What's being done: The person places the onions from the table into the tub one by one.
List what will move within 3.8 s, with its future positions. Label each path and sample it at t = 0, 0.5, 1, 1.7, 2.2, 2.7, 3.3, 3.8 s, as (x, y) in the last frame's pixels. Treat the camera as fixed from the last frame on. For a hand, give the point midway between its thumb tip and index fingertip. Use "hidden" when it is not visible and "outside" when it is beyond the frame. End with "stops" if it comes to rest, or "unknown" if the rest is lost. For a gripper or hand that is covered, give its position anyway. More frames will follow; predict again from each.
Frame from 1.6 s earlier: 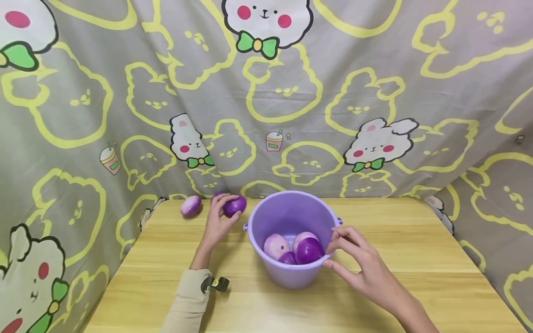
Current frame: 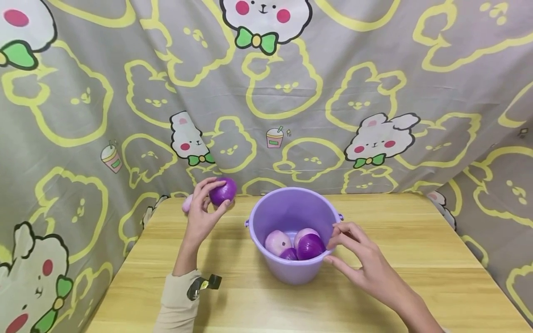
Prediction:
purple onion: (222, 191) (222, 190) (224, 189) (223, 189) (225, 189) (230, 191) (238, 194) (243, 196)
left hand: (226, 194) (227, 194) (228, 194) (226, 196) (228, 197) (233, 200) (241, 202) (246, 204)

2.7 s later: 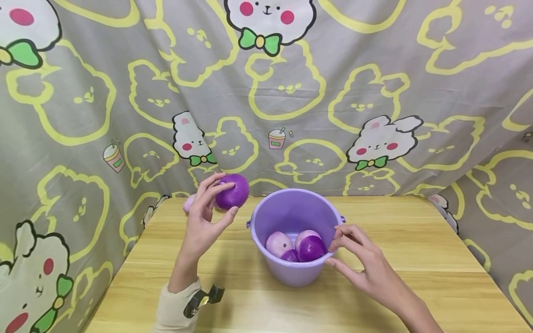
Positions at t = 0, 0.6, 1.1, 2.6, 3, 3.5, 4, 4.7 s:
purple onion: (232, 191) (241, 195) (245, 197) (257, 202) (260, 203) (266, 205) (269, 208) (275, 212)
left hand: (235, 200) (244, 203) (248, 205) (260, 211) (263, 212) (268, 214) (273, 218) (279, 222)

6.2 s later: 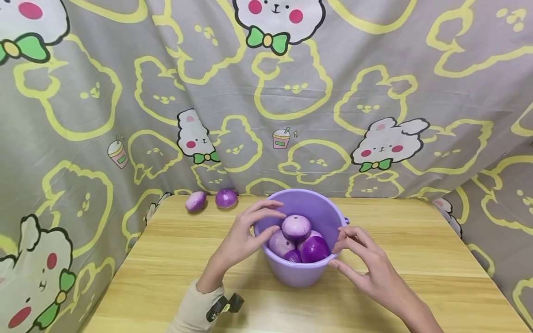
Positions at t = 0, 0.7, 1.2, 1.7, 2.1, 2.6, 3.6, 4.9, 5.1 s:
left hand: (282, 224) (272, 216) (259, 208) (245, 200) (238, 196) (237, 195) (235, 198) (235, 194) (234, 194)

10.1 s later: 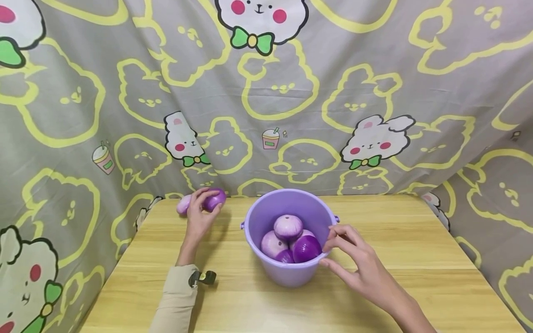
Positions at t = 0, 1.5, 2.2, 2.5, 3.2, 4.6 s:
purple onion: (213, 200) (212, 194) (211, 191) stops

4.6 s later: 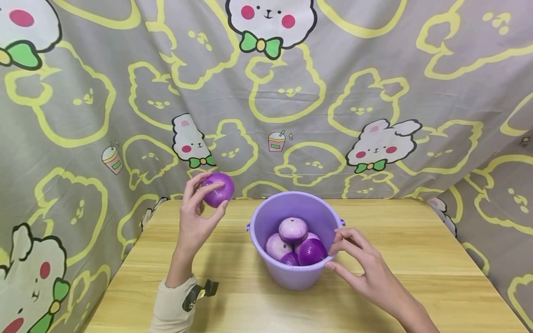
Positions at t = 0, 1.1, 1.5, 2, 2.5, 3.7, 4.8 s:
purple onion: (218, 190) (225, 193) (227, 194) (230, 197) (235, 198) (250, 207) (258, 211)
left hand: (224, 197) (231, 200) (234, 203) (237, 206) (241, 209) (256, 216) (264, 220)

